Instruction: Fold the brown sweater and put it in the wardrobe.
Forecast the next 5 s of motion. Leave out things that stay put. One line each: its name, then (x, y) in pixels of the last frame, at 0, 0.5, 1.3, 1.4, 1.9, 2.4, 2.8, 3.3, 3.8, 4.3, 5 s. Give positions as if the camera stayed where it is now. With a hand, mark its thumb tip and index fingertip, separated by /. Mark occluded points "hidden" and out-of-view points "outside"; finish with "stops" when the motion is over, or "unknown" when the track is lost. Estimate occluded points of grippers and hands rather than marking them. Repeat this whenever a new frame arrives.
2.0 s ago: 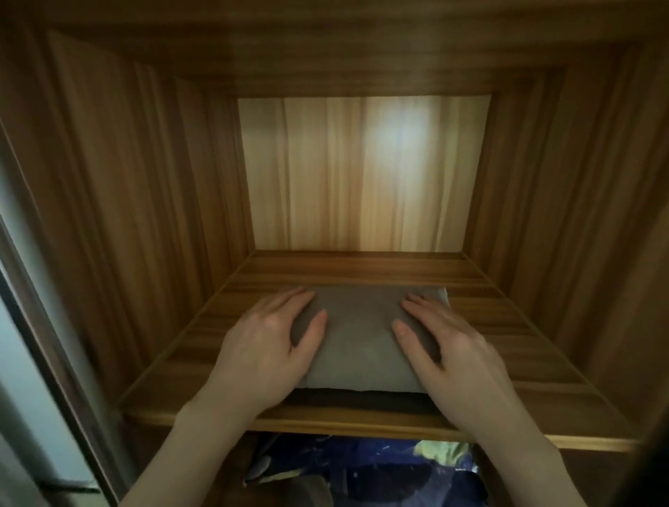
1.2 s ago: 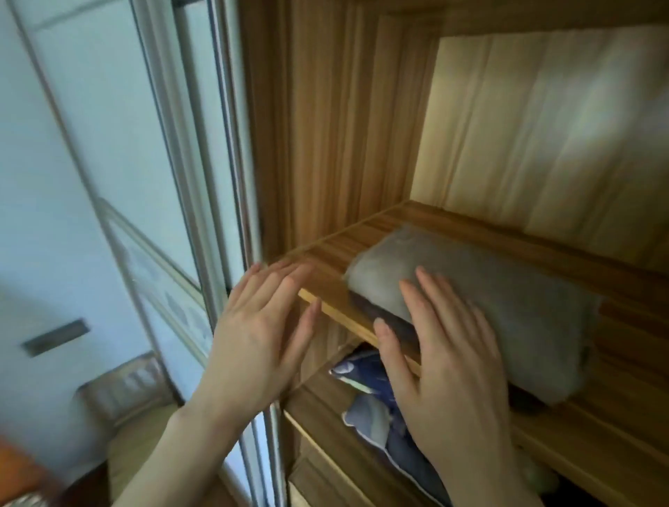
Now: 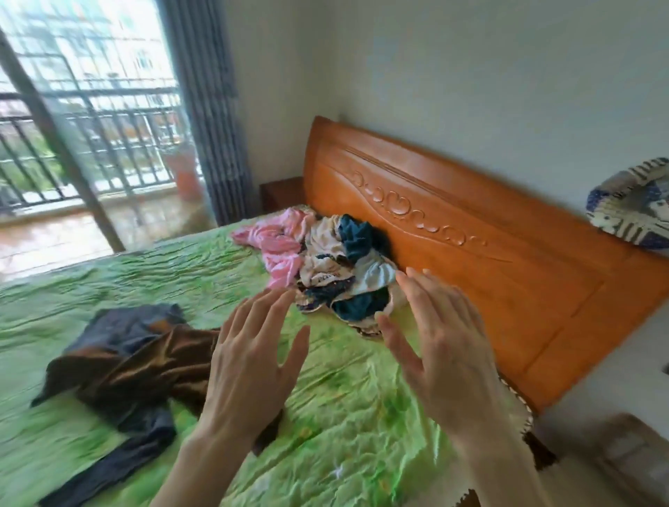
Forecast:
brown sweater with gray collar: (178, 366) (178, 366) (178, 366) (178, 366) (178, 366) (178, 366) (194, 365) (196, 378) (201, 403) (203, 415) (183, 411)
left hand: (305, 326)/(292, 293) (142, 390)/(120, 366) (46, 409)/(46, 387) (77, 400)/(78, 379) (160, 364)/(158, 354) (221, 374)/(217, 366) (216, 397)/(215, 397) (197, 388)/(196, 395) (203, 392)/(203, 378) (210, 392)/(205, 371) (154, 418)/(158, 394)
right hand: (383, 313)/(401, 273) (236, 331)/(243, 299) (141, 370)/(164, 338) (154, 372)/(177, 343) (209, 367)/(225, 354) (240, 362)/(243, 362) (234, 352)/(235, 357) (229, 386)/(224, 381) (240, 436)/(238, 426) (226, 388)/(241, 377) (227, 396)/(221, 388)

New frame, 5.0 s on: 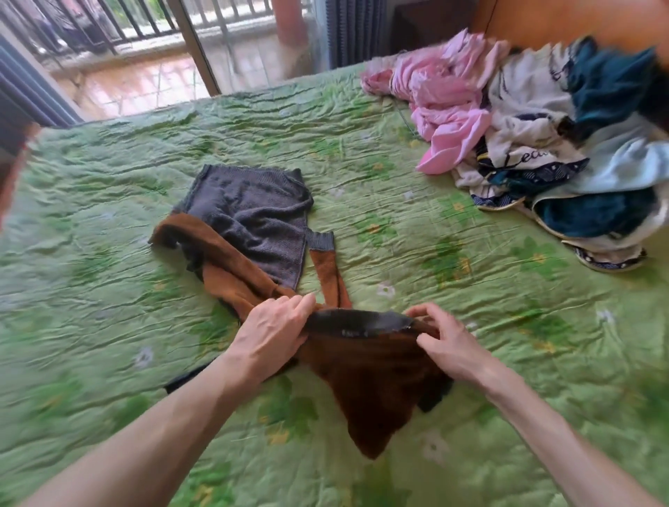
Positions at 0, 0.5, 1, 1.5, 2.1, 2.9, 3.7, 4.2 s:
brown sweater with gray collar: (361, 361) (386, 416) outside outside outside outside outside outside
left hand: (300, 343)/(307, 312) (188, 441)/(156, 407) unknown
right hand: (420, 341)/(405, 322) (533, 426)/(553, 426) unknown

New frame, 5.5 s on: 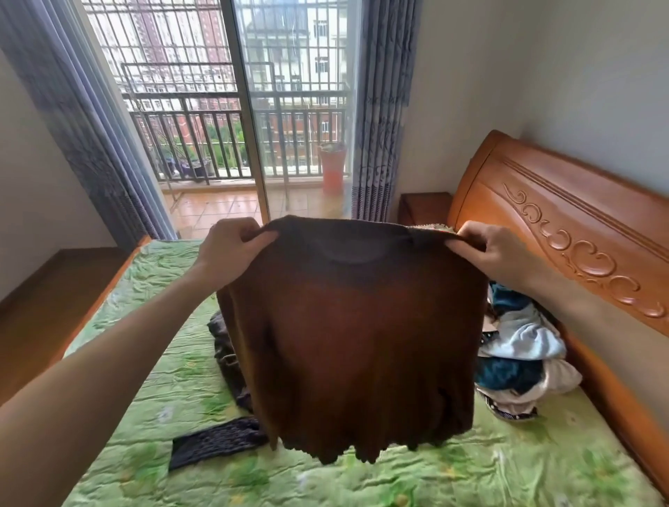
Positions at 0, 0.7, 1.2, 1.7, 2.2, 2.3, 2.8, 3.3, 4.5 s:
brown sweater with gray collar: (361, 340) (360, 423) outside (368, 487) (362, 444) (361, 442) (360, 443) (366, 463) (366, 463)
left hand: (276, 232)/(256, 251) (272, 346)/(259, 363) (307, 382)/(302, 400) (322, 377)/(314, 384) (320, 355)/(315, 361) (320, 354)/(315, 360) (324, 358)/(318, 361) (368, 408)/(367, 390) (410, 420)/(408, 402)
right hand: (447, 245)/(454, 254) (473, 355)/(501, 378) (472, 416)/(470, 427) (437, 394)/(437, 398) (404, 357)/(409, 361) (401, 356)/(407, 359) (404, 365)/(404, 359) (403, 411)/(412, 393) (420, 414)/(417, 395)

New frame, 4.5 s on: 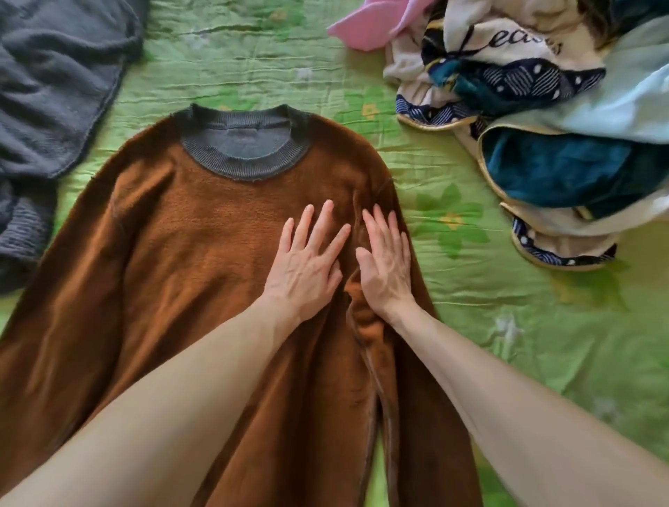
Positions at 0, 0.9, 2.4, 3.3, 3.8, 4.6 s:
brown sweater with gray collar: (235, 340) (242, 344) (275, 307) (322, 300) (307, 296) (300, 297)
left hand: (337, 261)/(344, 224) (373, 271)/(373, 225) (502, 291)/(511, 260) (530, 327)/(529, 293) (527, 359)/(552, 320) (546, 409)/(553, 358)
right hand: (363, 250)/(368, 212) (525, 308)/(523, 310) (644, 378)/(633, 354) outside outside outside

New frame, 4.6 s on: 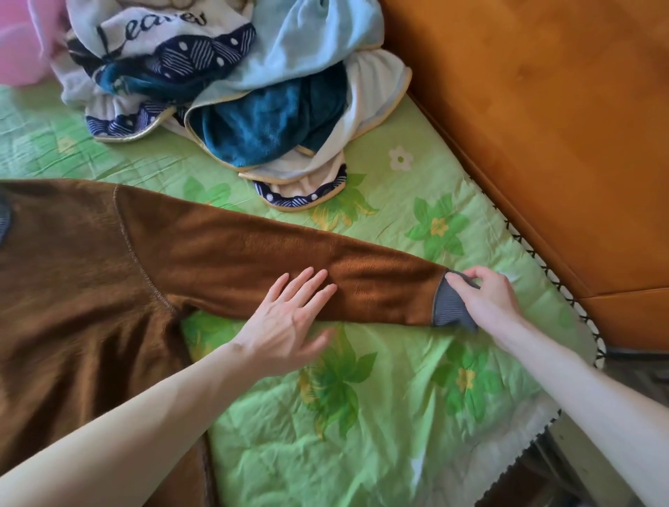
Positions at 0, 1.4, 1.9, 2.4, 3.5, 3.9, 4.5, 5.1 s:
brown sweater with gray collar: (68, 366) (27, 463) (26, 441) (42, 420) (50, 412) (55, 404) (61, 416) (61, 416)
left hand: (332, 326)/(333, 281) outside outside outside outside (19, 324)/(25, 285) (58, 343)/(36, 291) outside
right hand: (447, 273)/(454, 285) (208, 256)/(210, 251) (141, 234)/(143, 226) (63, 226)/(69, 207) (145, 250)/(165, 248) (160, 263)/(176, 271) (108, 280)/(135, 225) outside

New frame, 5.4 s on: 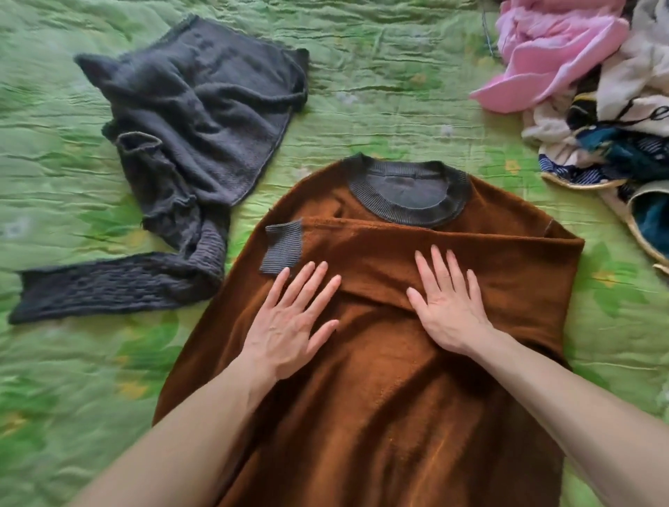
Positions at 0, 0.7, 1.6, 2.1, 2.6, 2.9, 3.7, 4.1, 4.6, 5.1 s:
brown sweater with gray collar: (392, 366) (369, 370) (329, 349) (286, 345) (268, 344) (259, 353) (341, 367) (396, 356) (394, 353) (395, 351)
left hand: (335, 318)/(334, 274) (181, 291)/(166, 308) (82, 275)/(72, 290) (16, 355)/(13, 347) outside outside (113, 224)/(138, 220) (227, 244)/(241, 217) (272, 242)/(265, 227) (230, 217)/(246, 204)
right hand: (412, 287)/(420, 251) (360, 294)/(326, 247) (226, 267)/(202, 237) (68, 239)/(83, 234) (82, 292)/(71, 271) (88, 332)/(82, 287) (200, 252)/(162, 222) (539, 226)/(532, 242) (539, 277)/(542, 277) (531, 267)/(532, 278)

